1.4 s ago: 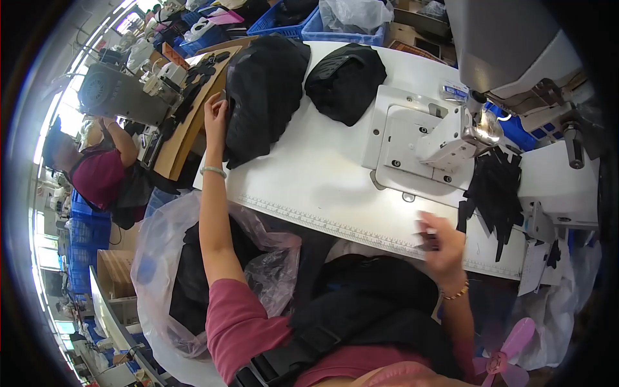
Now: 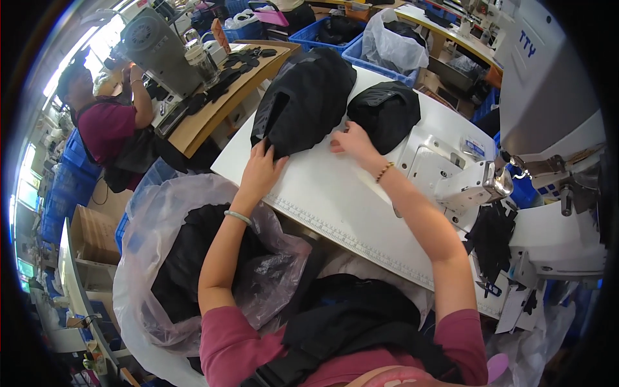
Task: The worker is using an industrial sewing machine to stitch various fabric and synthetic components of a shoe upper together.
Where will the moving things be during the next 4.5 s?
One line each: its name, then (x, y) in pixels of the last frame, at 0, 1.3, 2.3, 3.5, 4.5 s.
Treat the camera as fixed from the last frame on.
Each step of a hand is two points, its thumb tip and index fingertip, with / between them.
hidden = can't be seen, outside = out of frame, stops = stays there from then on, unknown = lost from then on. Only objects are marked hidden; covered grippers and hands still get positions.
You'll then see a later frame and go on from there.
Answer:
black fabric shoe upper: (386, 114) (386, 114) (389, 99) (434, 184) (455, 199)
left hand: (286, 159)/(274, 151) (391, 145)/(390, 122) (377, 123)/(371, 124) (434, 200)/(426, 192) (467, 167)/(465, 161)
right hand: (333, 136)/(344, 124) (377, 223)/(373, 203) (382, 159)/(390, 127) (427, 205)/(416, 208) (478, 204)/(467, 190)

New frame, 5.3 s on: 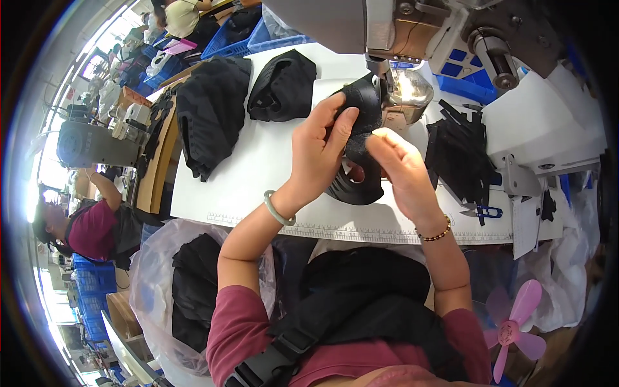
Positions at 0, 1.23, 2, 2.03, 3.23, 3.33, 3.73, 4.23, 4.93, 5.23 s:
black fabric shoe upper: (360, 145) (361, 147) (375, 126) (376, 126) (373, 132) (372, 133) (366, 127) (359, 122) stops
short black webbing strip: hidden hidden hidden hidden hidden hidden (425, 196) (424, 198) (412, 186) (421, 194)
left hand: (352, 114)/(347, 100) (361, 129)/(354, 106) (378, 70)/(375, 83) (378, 72)/(375, 84) (374, 80)/(375, 90) (374, 84)/(369, 91) (378, 93)/(369, 64) (390, 210)/(400, 205) (399, 188)/(402, 179) (408, 189)/(418, 179)
right hand: (368, 142)/(363, 144) (373, 139)/(377, 132) (396, 117)/(403, 132) (396, 118)/(403, 133) (390, 129)/(395, 134) (393, 135)/(398, 138) (443, 191)/(448, 189) (429, 205)/(435, 207) (420, 200)/(417, 196) (425, 197)/(427, 192)

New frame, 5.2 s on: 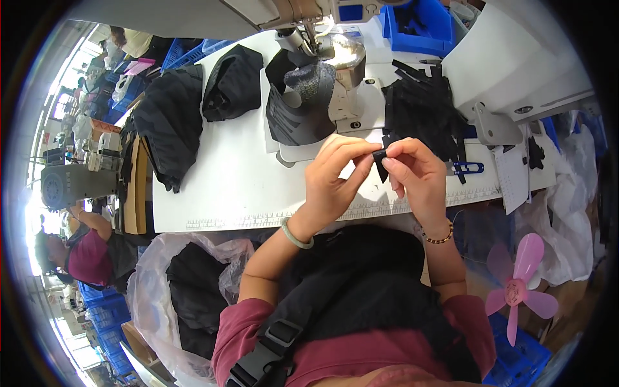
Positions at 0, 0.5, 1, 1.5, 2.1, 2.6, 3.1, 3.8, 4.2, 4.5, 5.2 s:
black fabric shoe upper: (301, 100) (301, 100) (301, 100) (301, 100) (307, 103) (322, 113) (318, 109) (313, 109) (310, 106) (311, 111) (309, 103)
short black webbing strip: (380, 161) (373, 158) (366, 154) (361, 154) (294, 66) (317, 71) (319, 71) (321, 70) (321, 68) (322, 67) (314, 66)
left hand: (367, 158)/(373, 145) (363, 161)/(366, 149) (362, 154)/(360, 149) (353, 158)/(350, 155) (274, 71)/(282, 74) (302, 71)/(307, 77) (303, 70)/(309, 75) (311, 67)/(307, 76) (313, 65)/(309, 73) (313, 65)/(314, 65) (295, 47)/(302, 50)
right hand: (386, 163)/(387, 157) (380, 158)/(382, 149) (371, 155)/(374, 146) (369, 166)/(368, 143) (335, 82)/(343, 93) (334, 96)/(359, 106) (333, 101)/(336, 75) (332, 102)/(334, 76) (330, 99)/(331, 75) (327, 99)/(329, 77) (329, 85)/(349, 81)

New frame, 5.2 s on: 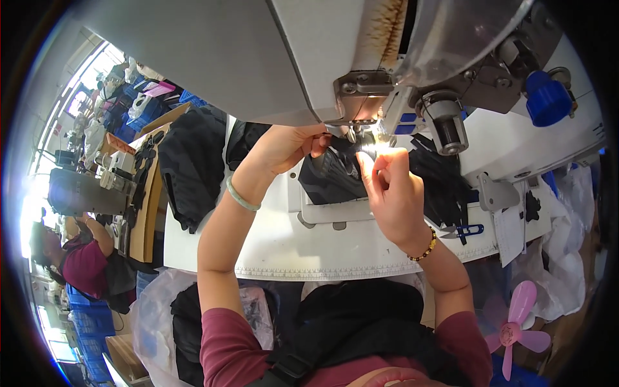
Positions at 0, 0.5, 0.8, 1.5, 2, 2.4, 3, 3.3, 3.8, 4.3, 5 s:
black fabric shoe upper: (336, 172) (337, 174) (320, 175) (255, 184) (255, 191) (285, 208) (251, 230) (183, 209) (192, 174) (189, 168) (189, 168)
left hand: (332, 121)/(338, 124) (342, 123)/(342, 128) (310, 188)/(316, 168) (237, 179)/(231, 142) (241, 185)/(237, 154) (250, 206)/(229, 180) (219, 222)/(231, 210) (167, 230)/(172, 218) (163, 182)/(166, 179) (267, 138)/(254, 126) (234, 130)/(236, 127)
right hand: (361, 164)/(380, 164) (361, 170)/(378, 174) (318, 234)/(334, 235) (251, 179)/(246, 154) (289, 218)/(273, 217) (283, 223)/(289, 204) (266, 289)/(257, 282) (219, 265)/(215, 261) (203, 237)/(197, 224) (220, 263)/(215, 257) (320, 218)/(316, 181)

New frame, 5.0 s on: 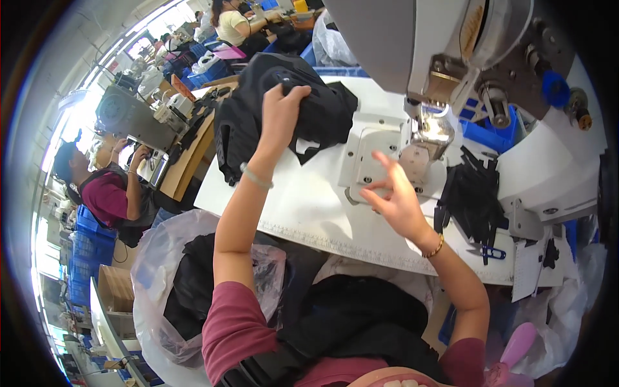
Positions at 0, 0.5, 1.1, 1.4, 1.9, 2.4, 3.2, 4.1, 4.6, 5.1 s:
black fabric shoe upper: (308, 102) (373, 159) (403, 148) (405, 152) (402, 153) (392, 139) (381, 141) stops
short black webbing strip: hidden hidden hidden hidden hidden (437, 224) (434, 221) (434, 203) (427, 201) (429, 190)
left hand: (309, 93)/(310, 92) (359, 142)/(368, 156) (404, 110)/(403, 118) (404, 115)/(405, 119) (405, 111)/(408, 121) (386, 161)/(384, 147) (435, 220)/(425, 221) (429, 201)/(437, 191) (422, 197)/(428, 191) (417, 188)/(417, 186)
right hand: (366, 193)/(371, 159) (376, 179)/(374, 179) (419, 146)/(416, 153) (418, 150)/(415, 156) (417, 153)/(414, 158) (460, 215)/(463, 215) (430, 236)/(436, 235) (440, 204)/(440, 198) (433, 198)/(435, 196) (434, 199)/(439, 184)

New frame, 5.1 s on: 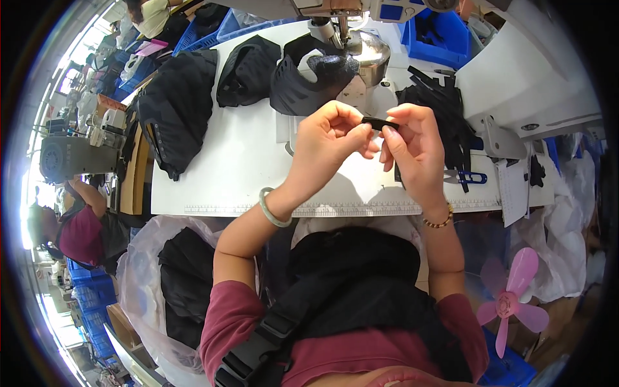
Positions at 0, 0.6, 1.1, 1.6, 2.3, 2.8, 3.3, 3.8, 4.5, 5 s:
black fabric shoe upper: (310, 79) (310, 79) (321, 116) (328, 110) (326, 107) (321, 110) (322, 109) (327, 105) (271, 114) (263, 121)
short black webbing strip: (379, 124) (362, 122) (331, 58) (341, 67) (344, 66) (342, 61) (340, 58) hidden hidden hidden
left hand: (363, 124)/(362, 122) (351, 119)/(349, 121) (313, 54)/(316, 65) (325, 61)/(324, 72) (329, 59)/(324, 71) (333, 58)/(335, 64) (330, 50)/(332, 56) (336, 46)/(333, 54) (252, 127)/(262, 91) (244, 116)/(244, 84)
right hand: (388, 133)/(389, 114) (374, 135)/(382, 113) (356, 76)/(373, 97) (360, 93)/(365, 80) (358, 97)/(354, 73) (346, 93)/(349, 70) (353, 84)/(357, 61) (359, 80)/(377, 79) (284, 131)/(278, 89) (275, 132)/(259, 124)

